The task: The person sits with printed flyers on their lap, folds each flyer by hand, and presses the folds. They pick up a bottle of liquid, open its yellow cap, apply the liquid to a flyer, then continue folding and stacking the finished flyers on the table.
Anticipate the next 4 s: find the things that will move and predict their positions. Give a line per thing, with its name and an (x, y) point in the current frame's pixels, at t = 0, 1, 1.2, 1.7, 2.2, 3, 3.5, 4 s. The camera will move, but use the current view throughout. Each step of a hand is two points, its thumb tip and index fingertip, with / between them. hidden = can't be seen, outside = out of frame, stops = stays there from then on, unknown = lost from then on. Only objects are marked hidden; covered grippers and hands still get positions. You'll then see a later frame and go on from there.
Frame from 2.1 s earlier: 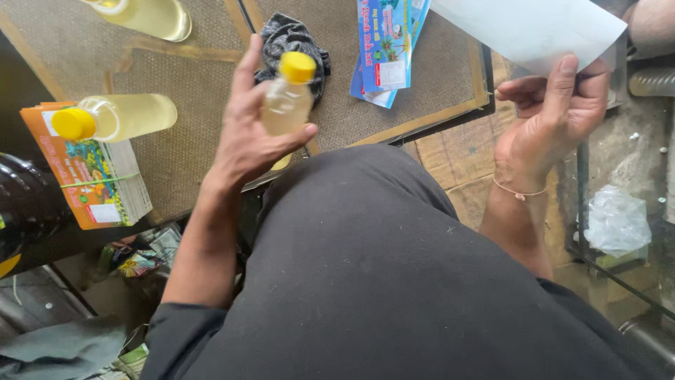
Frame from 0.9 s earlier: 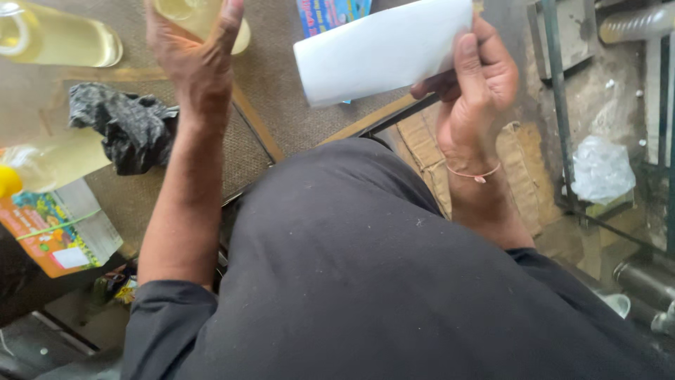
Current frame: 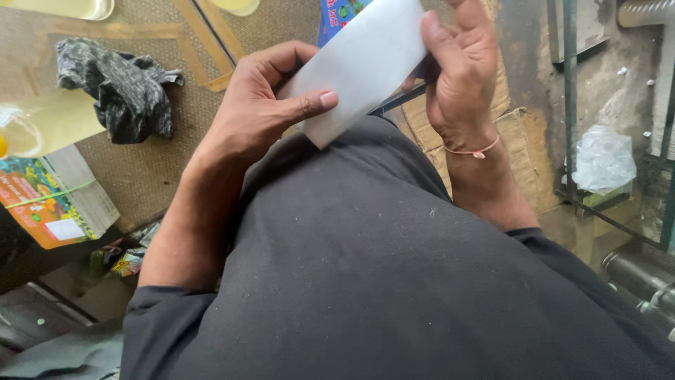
blue printed label with white back: (356, 70) (353, 70) (349, 74) (408, 60) (393, 36) (396, 90) (410, 86) (503, 4)
white backing paper: hidden hidden hidden hidden (363, 90) (374, 108) (418, 135) (226, 103)
left hand: (336, 100)/(337, 70) (345, 83)/(330, 71) (348, 87)/(335, 73) (346, 90)/(340, 82) (343, 49)/(358, 34) (364, 84)/(367, 48) (385, 124)/(380, 127) (200, 88)/(199, 92)
right hand: (430, 16)/outside (372, 92)/(383, 70) (384, 78)/(383, 75) outside (404, 62)/(410, 64) (413, 95)/(421, 87) (429, 81)/(435, 73) (514, 20)/(514, 25)

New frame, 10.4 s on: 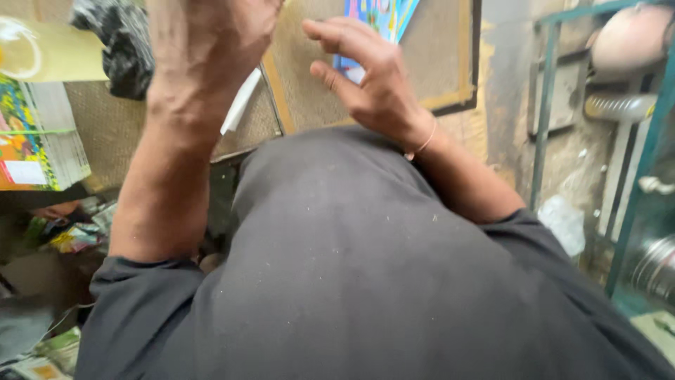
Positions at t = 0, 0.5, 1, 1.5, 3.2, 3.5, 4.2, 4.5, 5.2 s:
small oil bottle with yellow cap: hidden outside outside (387, 8) hidden hidden hidden hidden hidden
blue printed label with white back: (378, 19) (378, 19) (378, 19) (378, 19) (378, 19) (378, 19) outside outside (349, 29)
right hand: (320, 71)/(313, 29) (331, 67)/outside (363, 51)/outside (376, 20)/outside unknown

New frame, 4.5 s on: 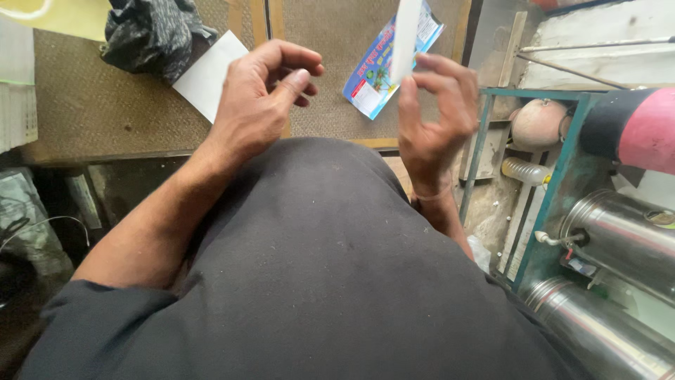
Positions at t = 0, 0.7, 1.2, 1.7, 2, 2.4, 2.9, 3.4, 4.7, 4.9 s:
blue printed label with white back: (405, 37) (368, 85) (347, 83) (336, 83) (346, 84) (365, 90) (357, 51) (381, 47) (352, 89) (355, 88)
white backing paper: hidden hidden hidden hidden hidden hidden (349, 116) (339, 98) (326, 104) (328, 103)
left hand: (313, 69)/(319, 65) (340, 130)/(361, 91) (371, 115)/(333, 72) (350, 95)/(321, 78) (348, 108)/(320, 95) (346, 112)/(330, 98) (318, 40)/(339, 48) (339, 58)/(342, 58) (335, 65)/(327, 63) (333, 72)/(324, 73)
right hand: (402, 84)/(406, 87) (394, 75)/(408, 44) (357, 102)/(360, 84) (367, 110)/(373, 79) (368, 115)/(376, 101) (424, 93)/(426, 87) (398, 92)/(404, 97) (401, 69)/(411, 61) (373, 103)/(381, 104) (379, 99)/(384, 101)

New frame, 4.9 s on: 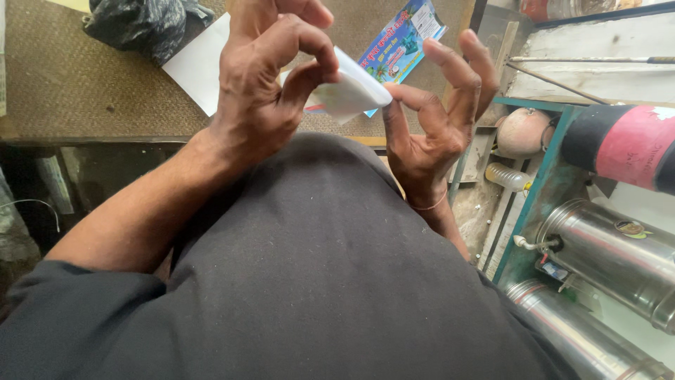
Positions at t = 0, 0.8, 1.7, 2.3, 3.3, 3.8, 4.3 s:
blue printed label with white back: (356, 82) (552, 66) (387, 63) (366, 85) (218, 104) (225, 91) (283, 57)
white backing paper: (337, 97) (306, 106) stops
left hand: (337, 64)/(329, 65) outside (328, 34)/(320, 15) (311, 52)/(301, 52) (101, 94)/(81, 108) (113, 91)/(98, 105) (184, 49)/(172, 55)
right hand: (379, 96)/(384, 98) (551, 96)/(551, 82) (415, 86)/(426, 93) (418, 87)/(428, 91) unknown

